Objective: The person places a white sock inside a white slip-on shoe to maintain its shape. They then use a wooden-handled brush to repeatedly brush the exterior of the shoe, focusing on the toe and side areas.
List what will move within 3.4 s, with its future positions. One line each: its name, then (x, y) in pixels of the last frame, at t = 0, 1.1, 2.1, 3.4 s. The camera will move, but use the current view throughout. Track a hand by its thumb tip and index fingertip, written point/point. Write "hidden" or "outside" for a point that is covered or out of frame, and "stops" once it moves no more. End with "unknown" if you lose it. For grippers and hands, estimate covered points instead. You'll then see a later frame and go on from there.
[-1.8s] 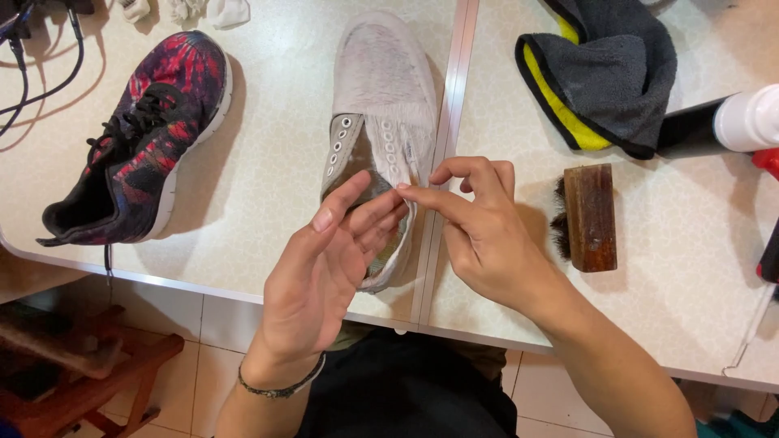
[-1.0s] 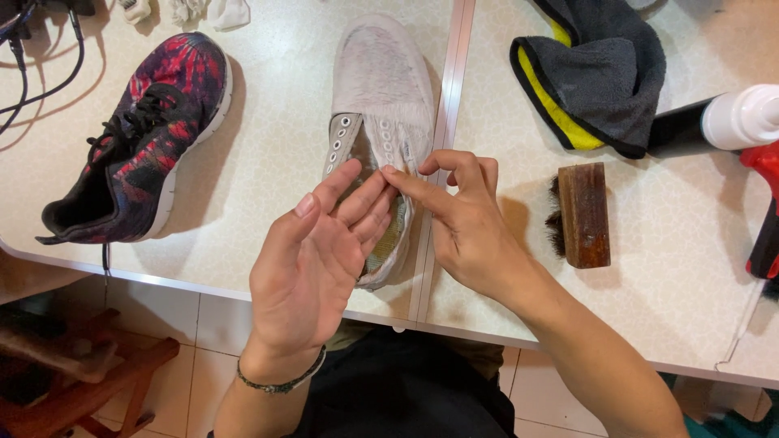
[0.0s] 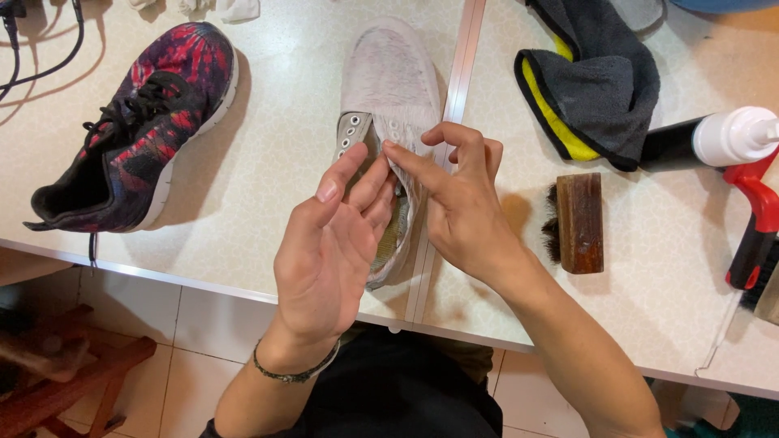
left hand: (329, 189)/(370, 145) (375, 240)/(354, 171) (357, 265)/(355, 194) (301, 242)/(271, 214)
right hand: (451, 183)/(388, 148) (478, 223)/(424, 206) (521, 194)/(492, 179) unknown

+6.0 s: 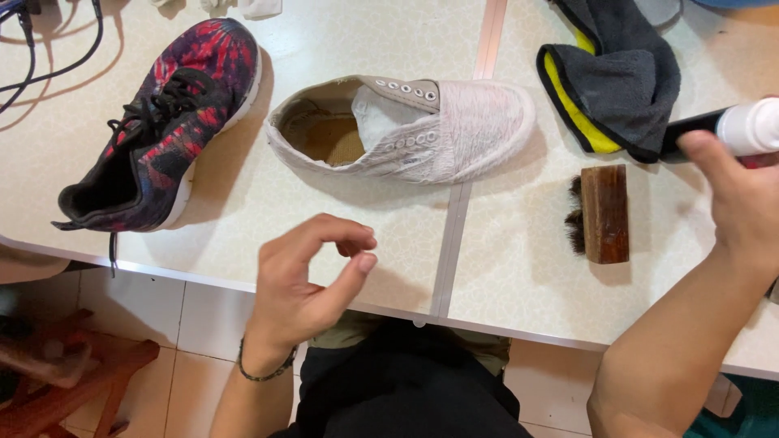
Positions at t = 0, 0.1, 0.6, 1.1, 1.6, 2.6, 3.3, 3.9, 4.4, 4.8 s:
white tissue sheet: hidden hidden hidden hidden hidden hidden hidden outside hidden (464, 99)
black foam bottle with white pump: (724, 130) (724, 131) (741, 122) stops
left hand: (370, 251)/(367, 243) (388, 263)/(390, 249) (427, 283)/(430, 263) (451, 234)/(460, 191) (470, 221)/(459, 167) (482, 283)/(494, 253) (327, 112)/(330, 99) outside outside outside
right hand: (691, 131)/(752, 105) (669, 135)/(727, 133) (693, 124)/outside outside (710, 163)/(703, 162) (743, 136)/(718, 148) (591, 154)/(600, 141) (618, 155)/(627, 151) (620, 165)/(656, 78) (672, 69)/(676, 58)

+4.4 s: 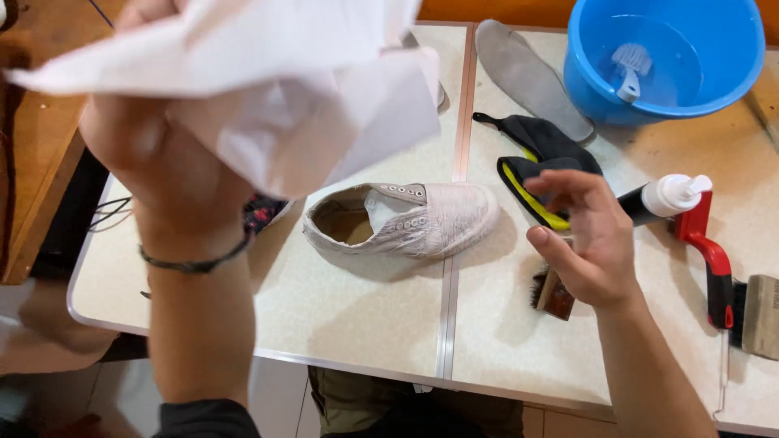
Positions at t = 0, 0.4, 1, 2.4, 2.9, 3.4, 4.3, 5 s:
white tissue sheet: (280, 79) (417, 189) (487, 179) (454, 196) (454, 195) (458, 194) (496, 176) (542, 201)
left hand: (277, 158)/(294, 138) (338, 116)/(349, 108) (400, 170)/(402, 129) (323, 145)/(327, 143) (342, 144)/(352, 171) (330, 164)/(360, 173) (358, 148)/(362, 128) (423, 200)/(410, 179)
right hand: (533, 226)/(545, 175) (512, 172)/(525, 166) (553, 121)/(552, 101) (610, 190)/(586, 204) (606, 200)/(582, 202) (613, 200)/(577, 187) (611, 171)/(625, 131) (600, 190)/(613, 183)

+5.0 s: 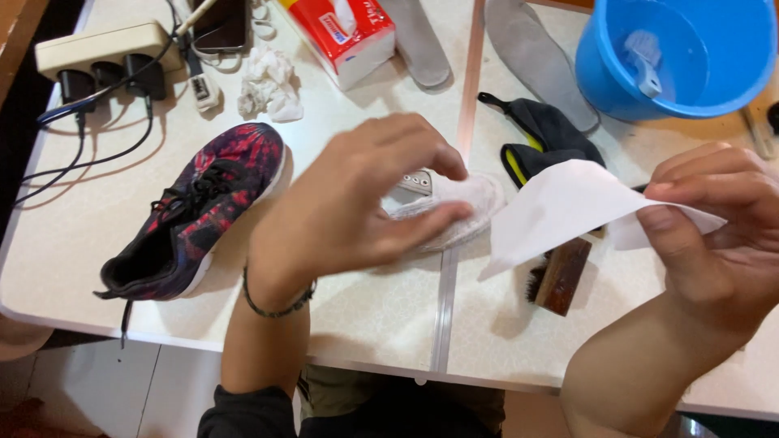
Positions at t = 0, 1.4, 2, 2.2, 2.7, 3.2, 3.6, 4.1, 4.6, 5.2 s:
white tissue sheet: (572, 204) (397, 412) (354, 306) (364, 285) (350, 264) (360, 275) (359, 270) (354, 268) (367, 250) (362, 245)
left hand: (469, 211)/(454, 184) (370, 426)/(373, 413) (289, 309)/(286, 305) (279, 300)/(281, 303) (252, 288)/(248, 287) (252, 264)/(250, 262) (235, 289)/(229, 281) (243, 271)/(239, 264) (263, 253)/(267, 257) (259, 235)/(262, 240)
right hand: (640, 198)/(657, 192) (424, 402)/(449, 396) (432, 307)/(428, 301) (435, 292)/(441, 289) (445, 262)/(449, 256) (454, 248)/(449, 249) (461, 240)/(460, 237) (449, 254)/(445, 251) (445, 235)/(449, 236) (442, 217)/(443, 218)

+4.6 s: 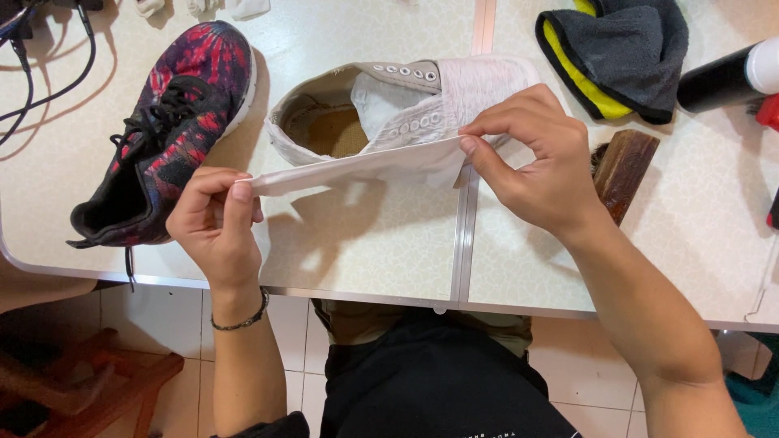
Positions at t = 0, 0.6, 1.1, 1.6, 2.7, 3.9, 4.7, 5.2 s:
white tissue sheet: (363, 167) (357, 161) (356, 156) (356, 155) (357, 157) (341, 164) (358, 190) (359, 184)
left hand: (240, 180)/(248, 185) (232, 159)/(238, 165) (233, 150)/(239, 154) (235, 147)/(242, 150) (289, 205)/(273, 174) (262, 180)/(252, 177) (268, 207)/(238, 204) (277, 222)/(241, 172)
right hand: (461, 138)/(466, 140) (457, 114)/(458, 116) (450, 98)/(457, 102) (447, 97)/(455, 101) (447, 187)/(452, 192) (444, 136)/(445, 142) (453, 150)/(474, 151) (452, 193)/(448, 127)

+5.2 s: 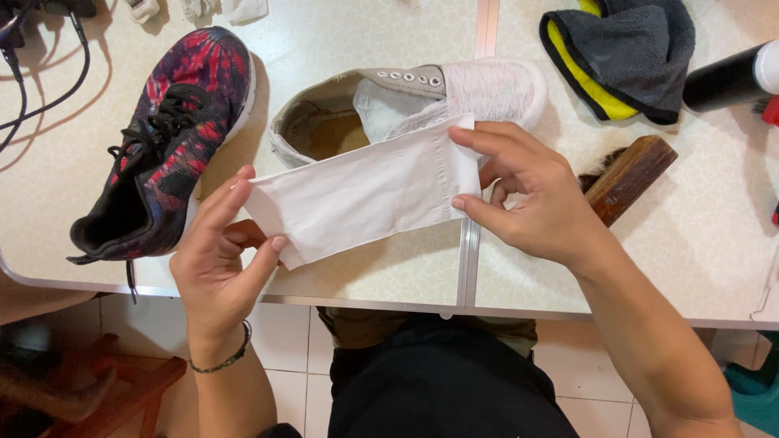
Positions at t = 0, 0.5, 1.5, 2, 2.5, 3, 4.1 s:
white tissue sheet: (363, 195) (352, 186) (350, 178) (351, 174) (349, 170) (350, 167) (362, 161)
left hand: (280, 234)/(242, 185) (272, 230)/(232, 173) (267, 217)/(232, 165) (269, 211)/(237, 160) (266, 208)/(237, 157) (267, 203)/(239, 157) (390, 233)/(402, 215)
right hand: (457, 202)/(452, 135) (447, 202)/(445, 128) (455, 189)/(445, 118) (453, 189)/(445, 116) (456, 186)/(446, 119) (461, 172)/(449, 113) (433, 239)/(412, 219)

